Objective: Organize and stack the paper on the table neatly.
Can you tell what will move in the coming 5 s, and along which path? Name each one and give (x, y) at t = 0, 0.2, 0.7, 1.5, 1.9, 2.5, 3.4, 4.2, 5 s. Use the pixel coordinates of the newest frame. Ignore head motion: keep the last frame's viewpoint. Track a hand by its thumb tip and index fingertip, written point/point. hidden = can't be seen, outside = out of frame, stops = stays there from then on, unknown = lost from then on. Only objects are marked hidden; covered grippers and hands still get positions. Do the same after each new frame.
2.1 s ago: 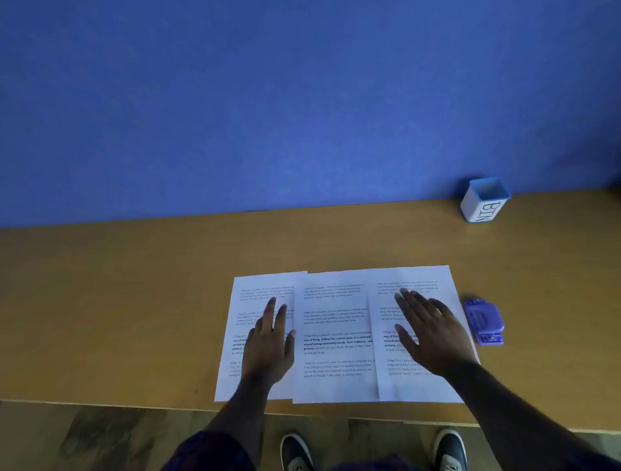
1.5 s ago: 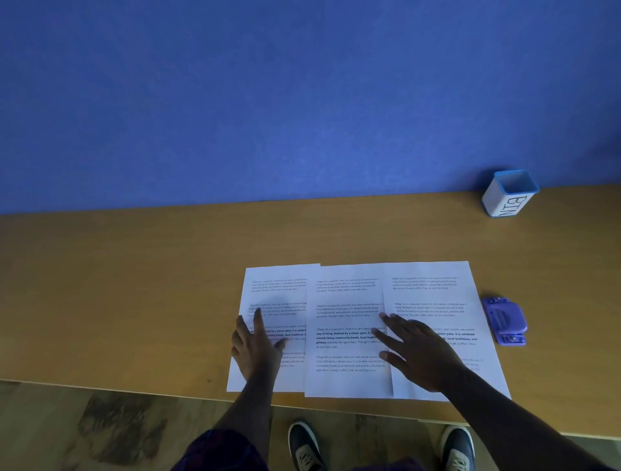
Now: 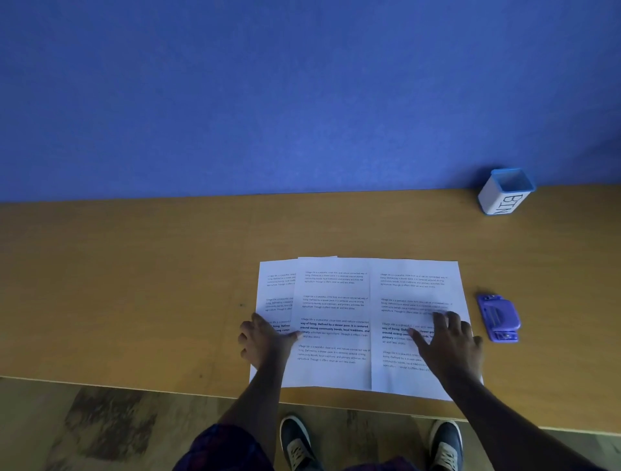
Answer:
stack of printed paper sheets: (364, 323) (358, 323) (365, 324) (365, 315) (368, 312) (366, 311) (359, 315) (357, 318) (355, 282)
left hand: (303, 334)/(260, 319) (302, 335)/(262, 319) (307, 333)/(266, 318) (314, 335)/(283, 308) (324, 327)/(299, 304) (324, 334)/(307, 302) (336, 328)/(313, 299) (340, 340)/(324, 309) (336, 276)/(332, 262)
right hand: (411, 334)/(438, 320) (407, 329)/(426, 312) (419, 332)/(453, 318) (401, 327)/(429, 302) (399, 329)/(424, 299) (395, 335)/(417, 296) (391, 311)/(412, 298) (375, 296)/(382, 305) (381, 281)/(376, 273)

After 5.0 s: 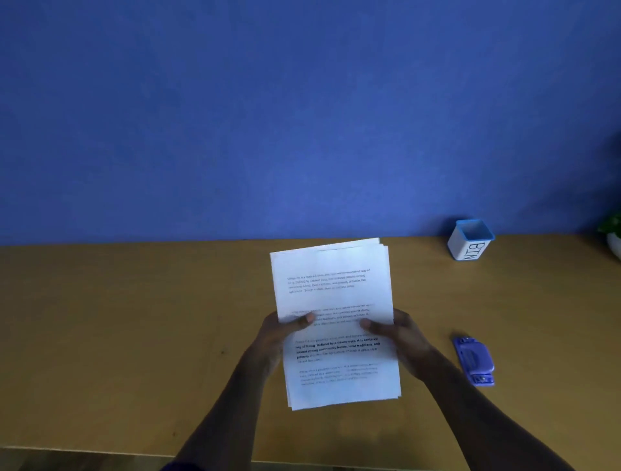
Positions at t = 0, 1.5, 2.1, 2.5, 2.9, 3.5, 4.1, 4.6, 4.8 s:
stack of printed paper sheets: (336, 325) (322, 293) (343, 325) (339, 326) (340, 336) (347, 298) (342, 325) (339, 325) (325, 309)
left hand: (318, 319)/(314, 305) (313, 313)/(308, 296) (297, 323)/(296, 314) (301, 344)/(294, 328) (298, 340)/(295, 334) (305, 327)/(303, 319) (318, 344)/(315, 329) (320, 338)/(318, 323) (312, 322)/(305, 308)
right hand: (360, 324)/(356, 316) (378, 324)/(390, 308) (391, 318)/(391, 307) (392, 336)/(391, 330) (394, 336)/(393, 330) (371, 317)/(368, 303) (371, 330)/(374, 335) (376, 335)/(373, 332) (377, 330)/(406, 307)

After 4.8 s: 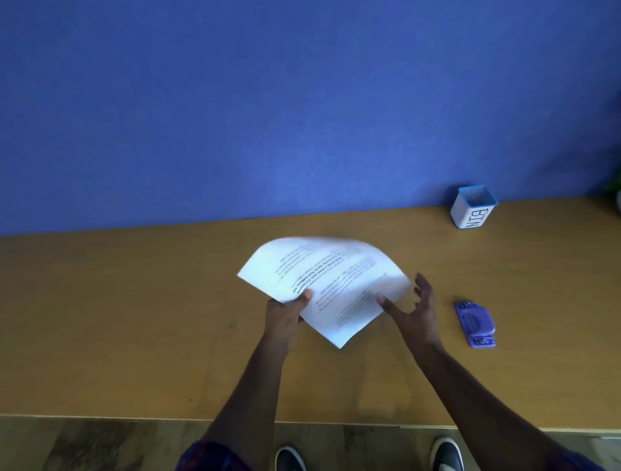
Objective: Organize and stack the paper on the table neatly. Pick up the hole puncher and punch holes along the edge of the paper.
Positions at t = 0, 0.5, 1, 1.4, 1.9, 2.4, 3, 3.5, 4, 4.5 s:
stack of printed paper sheets: (326, 281) (345, 282) (343, 307) (337, 296) (337, 301) (345, 334) (349, 332) (346, 327) stops
left hand: (314, 294)/(307, 281) (279, 288)/(278, 290) (292, 317)/(291, 309) (290, 310)/(289, 309) (309, 334)/(306, 334) (303, 352)/(300, 345) (319, 352)/(307, 327) (337, 360)/(322, 323) (436, 338)/(430, 299) (466, 347)/(461, 301)
right hand: (378, 299)/(406, 276) (389, 289)/(392, 281) (387, 311)/(390, 304) (394, 301)/(422, 289) (372, 312)/(370, 306) (386, 329)/(383, 330) (385, 342)/(390, 315) (391, 343)/(391, 330) (481, 328)/(496, 324) (482, 327)/(488, 329)

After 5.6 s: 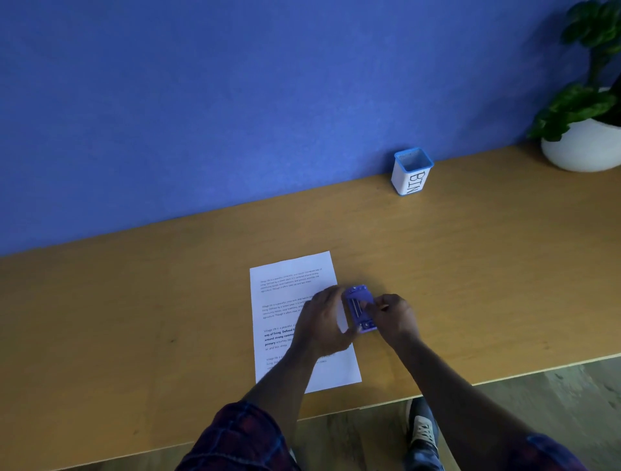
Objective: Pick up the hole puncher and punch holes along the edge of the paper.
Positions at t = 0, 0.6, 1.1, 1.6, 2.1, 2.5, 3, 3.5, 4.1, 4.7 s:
purple hole punch: (361, 308) (362, 311) (362, 312) (360, 312) (359, 313) (351, 313) (351, 312) stops
left hand: (357, 326)/(340, 289) (288, 337)/(250, 325) (290, 338)/(246, 333) (283, 330)/(267, 336) (271, 338)/(267, 336) (270, 333)/(264, 334) (272, 331)/(265, 331) (278, 331)/(271, 331) (278, 328)/(275, 329) (279, 331)/(275, 337)
right hand: (369, 307)/(373, 313) (368, 311)/(374, 321) (369, 311)/(375, 320) (366, 308)/(373, 317) (369, 303)/(369, 309) (361, 302)/(361, 308) (359, 300)/(360, 306) (357, 302)/(358, 310) (360, 309)/(368, 318) (350, 305)/(370, 313)

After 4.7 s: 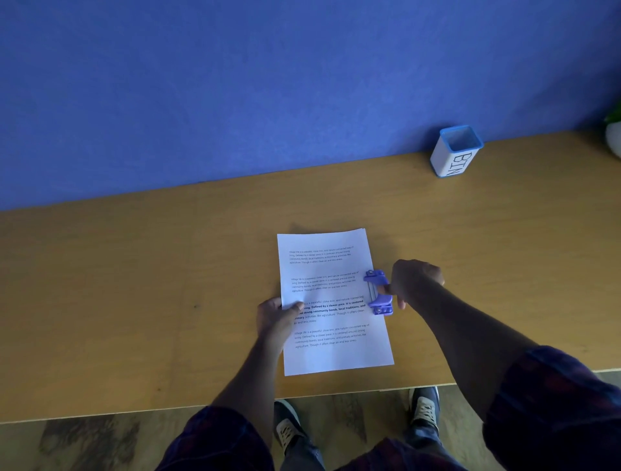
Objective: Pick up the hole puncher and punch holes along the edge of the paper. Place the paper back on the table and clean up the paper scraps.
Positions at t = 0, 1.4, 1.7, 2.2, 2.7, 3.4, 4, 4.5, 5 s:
stack of printed paper sheets: (331, 299) (328, 299) (327, 300) (327, 300) (329, 302) (302, 245) (321, 294) (324, 279) (294, 273)
purple hole punch: (379, 292) (380, 290) (397, 288) (442, 280) (458, 276) stops
left hand: (302, 306)/(299, 311) (301, 302)/(297, 306) (301, 302)/(297, 303) (300, 302)/(296, 303) (301, 304)/(299, 304) (278, 264)/(275, 246) (285, 294)/(285, 283) (287, 291)/(286, 281) (273, 285)/(269, 284)
right hand: (378, 287)/(399, 297) (390, 287)/(386, 295) (413, 284)/(406, 291) (457, 273)/(451, 280) (475, 271)/(467, 271) (344, 251)/(359, 202) (340, 281)/(342, 281) (344, 277)/(366, 295) (340, 300)/(339, 305)

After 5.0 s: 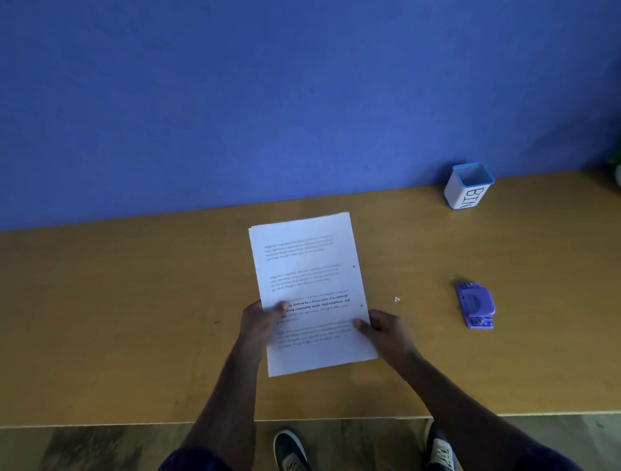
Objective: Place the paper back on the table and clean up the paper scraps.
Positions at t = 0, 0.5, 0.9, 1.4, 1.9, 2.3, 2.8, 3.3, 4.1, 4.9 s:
stack of printed paper sheets: (310, 294) (284, 281) (263, 259) (256, 248) stops
left hand: (291, 304)/(287, 303) (255, 318)/(254, 315) (230, 293)/(226, 290) (213, 286)/(214, 279) (225, 292)/(222, 285) (255, 296)/(257, 294) (359, 308)/(362, 307) (390, 303)/(388, 297) (395, 298)/(394, 300) (390, 303)/(388, 305)
right hand: (355, 323)/(354, 327) (317, 303)/(320, 309) (296, 282)/(298, 273) (287, 269)/(285, 263) (288, 289)/(288, 276) (309, 300)/(307, 296) (397, 329)/(393, 319) (403, 342)/(403, 336) (402, 336)/(406, 337) (417, 324)/(413, 323)

